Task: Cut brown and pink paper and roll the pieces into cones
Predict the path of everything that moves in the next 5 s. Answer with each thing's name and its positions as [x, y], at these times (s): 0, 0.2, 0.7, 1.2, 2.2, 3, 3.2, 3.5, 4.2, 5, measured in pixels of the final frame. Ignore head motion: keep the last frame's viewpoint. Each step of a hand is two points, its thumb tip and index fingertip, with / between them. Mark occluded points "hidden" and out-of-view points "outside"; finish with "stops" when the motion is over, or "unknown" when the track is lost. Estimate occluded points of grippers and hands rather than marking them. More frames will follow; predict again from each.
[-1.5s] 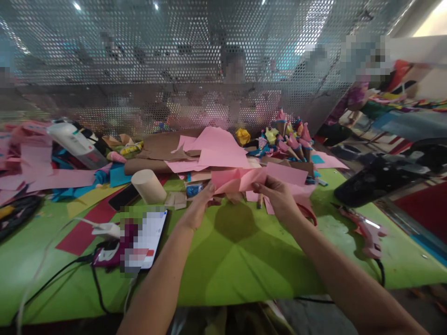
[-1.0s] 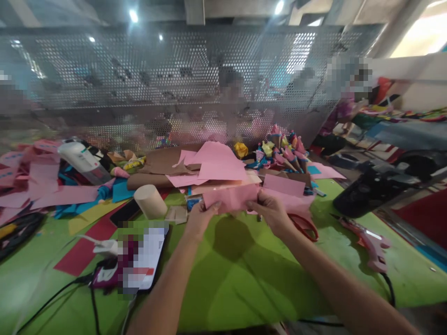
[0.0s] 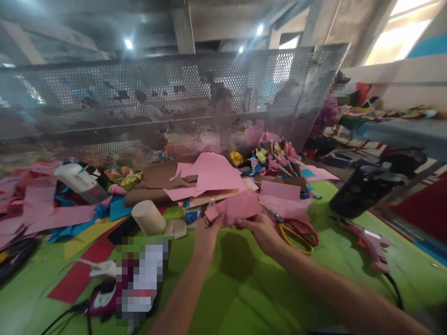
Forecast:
folded pink paper square: [234, 207] [236, 207] [234, 205] [229, 204] [240, 205] [232, 231] [232, 231] [232, 232] [236, 240] [233, 224]
left hand: [226, 214]/[224, 213] [231, 216]/[228, 215] [231, 216]/[228, 231] [228, 214]/[225, 225] [238, 228]/[237, 235] [232, 220]/[225, 229] [234, 222]/[226, 230] [231, 223]/[227, 231] [233, 232]/[231, 237] [231, 219]/[228, 223]
right hand: [234, 221]/[239, 220] [236, 219]/[242, 222] [245, 208]/[248, 211] [248, 205]/[247, 207] [250, 205]/[254, 209] [250, 201]/[249, 208] [244, 207]/[249, 215] [240, 213]/[242, 213] [238, 215]/[242, 216] [239, 214]/[245, 218]

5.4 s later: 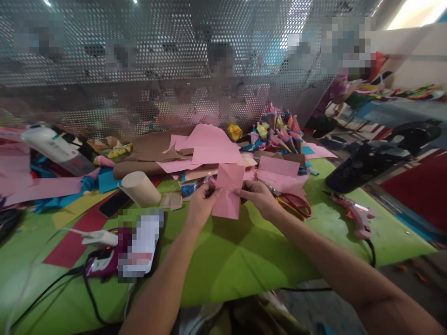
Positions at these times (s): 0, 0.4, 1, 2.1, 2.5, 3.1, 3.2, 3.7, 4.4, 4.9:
folded pink paper square: [228, 191] [222, 184] [227, 188] [232, 187] [231, 190] [236, 190] [241, 188] [232, 194] [230, 192] [227, 188]
left hand: [225, 188]/[221, 191] [215, 185]/[212, 190] [222, 187]/[216, 193] [222, 187]/[221, 186] [220, 190]/[221, 187] [226, 197]/[226, 195] [227, 196]/[227, 195] [221, 187]/[216, 185] [222, 191]/[218, 190] [217, 189]/[213, 188]
right hand: [231, 194]/[234, 193] [225, 206]/[234, 204] [235, 189]/[241, 194] [240, 182]/[244, 190] [239, 182]/[244, 190] [227, 208]/[225, 187] [228, 204]/[227, 191] [243, 185]/[243, 186] [244, 182]/[244, 163] [252, 186]/[233, 182]

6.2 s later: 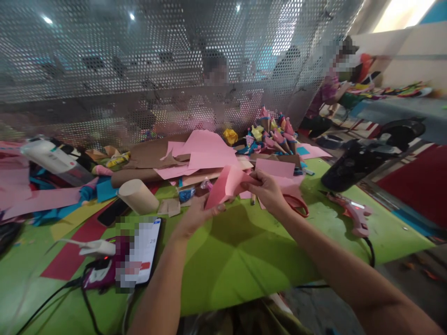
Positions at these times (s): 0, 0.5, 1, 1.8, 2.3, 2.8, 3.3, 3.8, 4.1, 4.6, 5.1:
folded pink paper square: [225, 187] [227, 182] [221, 185] [231, 213] [232, 217] [240, 192] [239, 188] [227, 178] [239, 179] [238, 188] [240, 191]
left hand: [228, 205]/[229, 198] [215, 192]/[214, 196] [223, 193]/[218, 195] [228, 203]/[225, 209] [229, 206]/[230, 208] [218, 193]/[215, 201] [216, 192]/[212, 196] [210, 187]/[209, 189] [214, 193]/[214, 193] [219, 196]/[222, 197] [222, 199]/[226, 202]
right hand: [241, 184]/[250, 186] [242, 187]/[241, 171] [229, 198]/[228, 190] [226, 207]/[229, 201] [233, 198]/[234, 192] [252, 171]/[250, 174] [261, 165]/[252, 170] [244, 179]/[244, 177] [240, 184]/[241, 181] [230, 201]/[230, 198] unknown

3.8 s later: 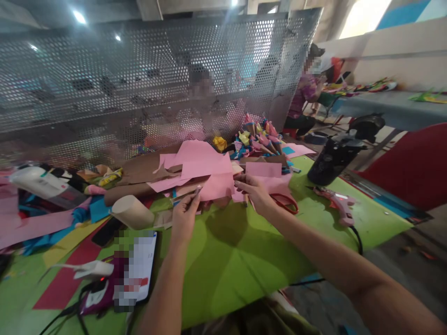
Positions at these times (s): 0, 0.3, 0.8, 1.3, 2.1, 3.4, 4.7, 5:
folded pink paper square: [218, 184] [229, 184] [229, 193] [232, 195] [229, 203] [235, 190] [226, 190] [225, 198]
left hand: [202, 195]/[202, 196] [207, 200]/[208, 199] [212, 203]/[216, 203] [215, 205]/[219, 207] [212, 202]/[216, 201] [221, 204]/[220, 194] [214, 203]/[209, 190] [215, 208]/[215, 192]
right hand: [234, 183]/[234, 181] [230, 188]/[232, 185] [221, 206]/[223, 203] unknown

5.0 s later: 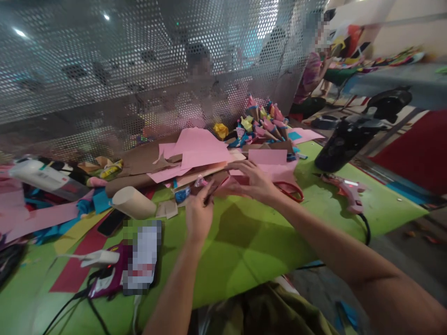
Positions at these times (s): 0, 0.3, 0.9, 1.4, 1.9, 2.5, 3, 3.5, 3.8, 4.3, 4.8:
folded pink paper square: [226, 188] [228, 187] [230, 191] [229, 194] [229, 193] [229, 193] [231, 200] [232, 203] [228, 197] [214, 178] [214, 175]
left hand: [216, 198]/[215, 182] [217, 198]/[217, 182] [223, 195]/[222, 199] [224, 200]/[220, 199] [214, 194]/[218, 198] [215, 196]/[213, 201] [219, 198]/[222, 200] [220, 198]/[225, 200] [215, 194]/[217, 198] [204, 188]/[209, 190] [204, 189]/[210, 194]
right hand: [227, 186]/[226, 171] [226, 189]/[232, 188] [227, 187]/[238, 189] [227, 192]/[238, 192] [228, 190]/[237, 190] [229, 189]/[238, 189] [223, 196]/[232, 196] [223, 192]/[225, 196] [227, 185]/[227, 184] [222, 187]/[224, 183] [227, 182]/[232, 174]

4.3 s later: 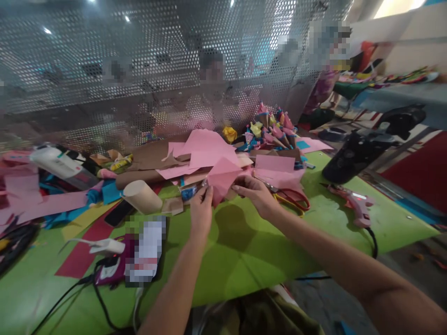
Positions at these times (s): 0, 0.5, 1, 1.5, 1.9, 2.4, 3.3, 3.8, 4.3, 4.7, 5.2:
folded pink paper square: [223, 178] [223, 175] [237, 184] [236, 184] [237, 185] [233, 180] [231, 178] [231, 180] stops
left hand: [212, 187]/[216, 189] [212, 187]/[217, 193] [222, 195]/[226, 192] [221, 194]/[225, 195] [222, 194]/[226, 198] [221, 192]/[224, 195] [225, 191]/[227, 196] [223, 190]/[226, 196] [223, 190]/[225, 196] [221, 191]/[224, 197] [218, 190]/[219, 199]
right hand: [231, 187]/[232, 183] [236, 182]/[240, 176] [236, 185]/[235, 182] [239, 180]/[238, 180] [240, 178]/[240, 177] [237, 184]/[236, 183] [227, 192]/[233, 187] [228, 193]/[237, 193] stops

